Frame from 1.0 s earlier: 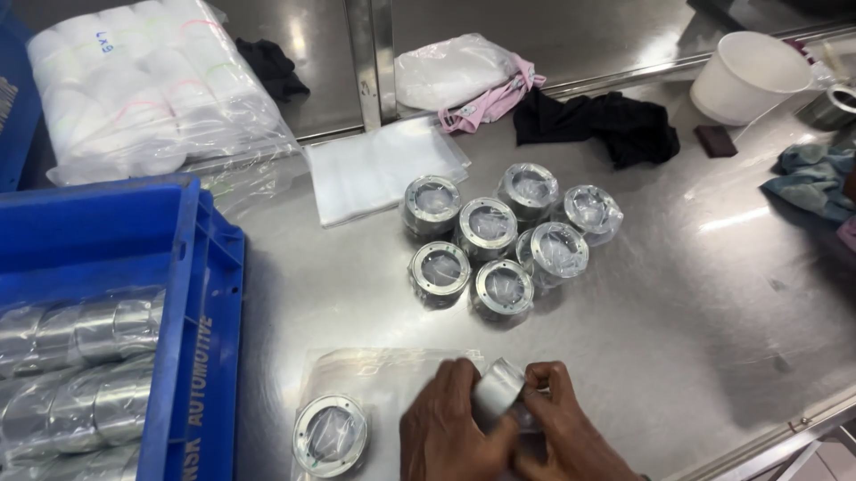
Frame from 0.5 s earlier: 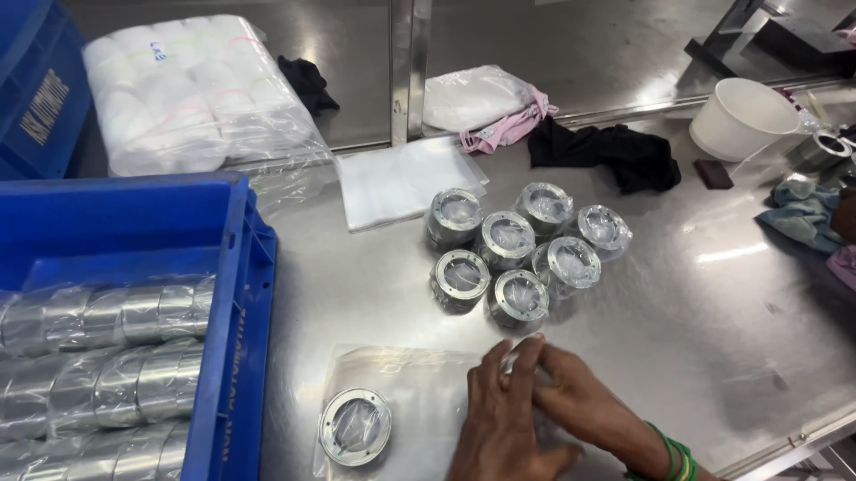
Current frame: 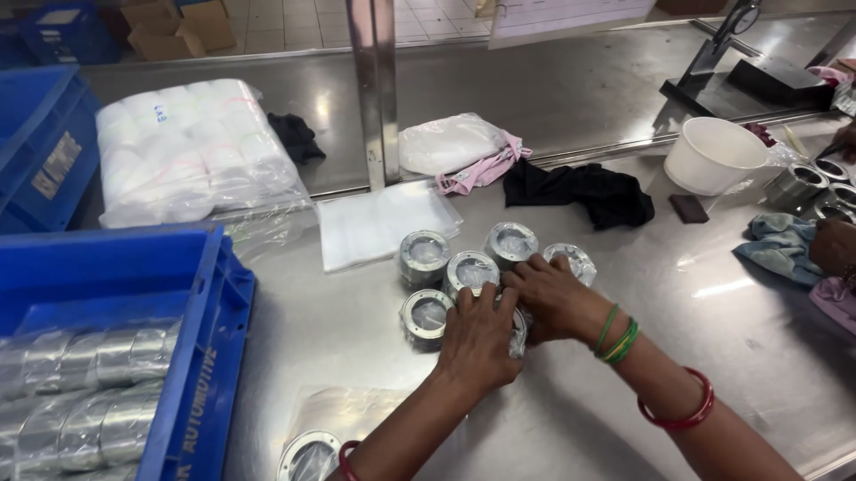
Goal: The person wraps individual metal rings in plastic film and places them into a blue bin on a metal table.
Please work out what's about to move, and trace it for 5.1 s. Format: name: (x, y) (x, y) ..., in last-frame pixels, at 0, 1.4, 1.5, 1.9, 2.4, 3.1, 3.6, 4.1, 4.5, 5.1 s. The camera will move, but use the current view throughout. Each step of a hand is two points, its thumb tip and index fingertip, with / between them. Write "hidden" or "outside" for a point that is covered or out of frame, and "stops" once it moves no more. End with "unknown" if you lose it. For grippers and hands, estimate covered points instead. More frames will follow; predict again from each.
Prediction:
stack of plastic-wrapped metal rings: (514, 325) outside (464, 452) (57, 287) (164, 282) stops
stack of plastic-wrapped metal rings: (570, 265) (570, 265) (570, 265) (570, 265) (570, 265) (570, 265) (568, 324) (587, 381) (572, 421) (115, 265)
left hand: (511, 363)/(511, 296) outside/(503, 429) outside/(446, 392) (43, 347)/(45, 233) (194, 285)/(184, 247) (284, 265)/(276, 256) (487, 302)/(482, 257) (571, 405)/(538, 356) (549, 474)/(547, 388) (64, 298)/(98, 221)
right hand: (528, 343)/(502, 283) outside/(522, 427) outside/(456, 390) (141, 316)/(57, 228) (192, 304)/(199, 284) (572, 287)/(588, 222) (558, 351)/(562, 304) (599, 421)/(584, 354) (577, 465)/(569, 382) (134, 317)/(106, 211)

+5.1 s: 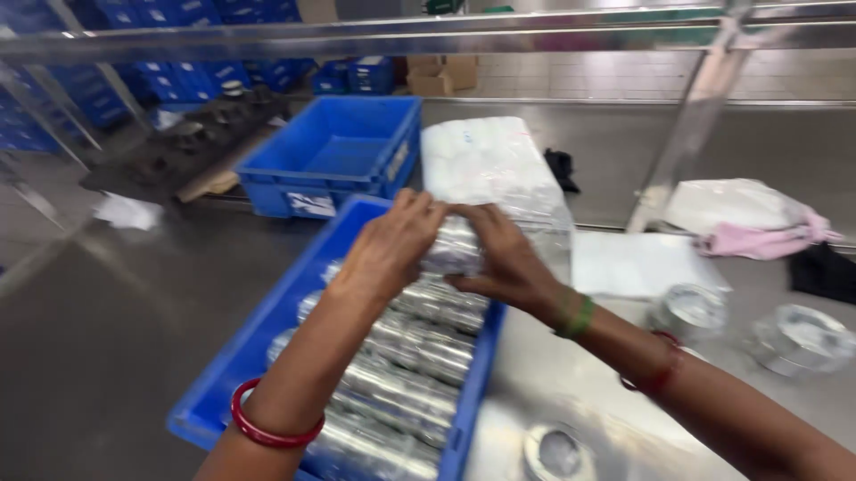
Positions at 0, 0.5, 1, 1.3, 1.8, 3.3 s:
stack of plastic-wrapped metal rings: (452, 246) (375, 261) (386, 269) (381, 262) stops
left hand: (405, 261)/(440, 212) (358, 268)/(368, 237) (365, 280)/(369, 270) (359, 273)/(369, 262) (334, 274)/(343, 258) outside
right hand: (447, 287)/(453, 206) (376, 285)/(380, 226) (403, 270)/(397, 255) (412, 279)/(410, 276) (452, 334)/(443, 326) (653, 389)/(671, 327)

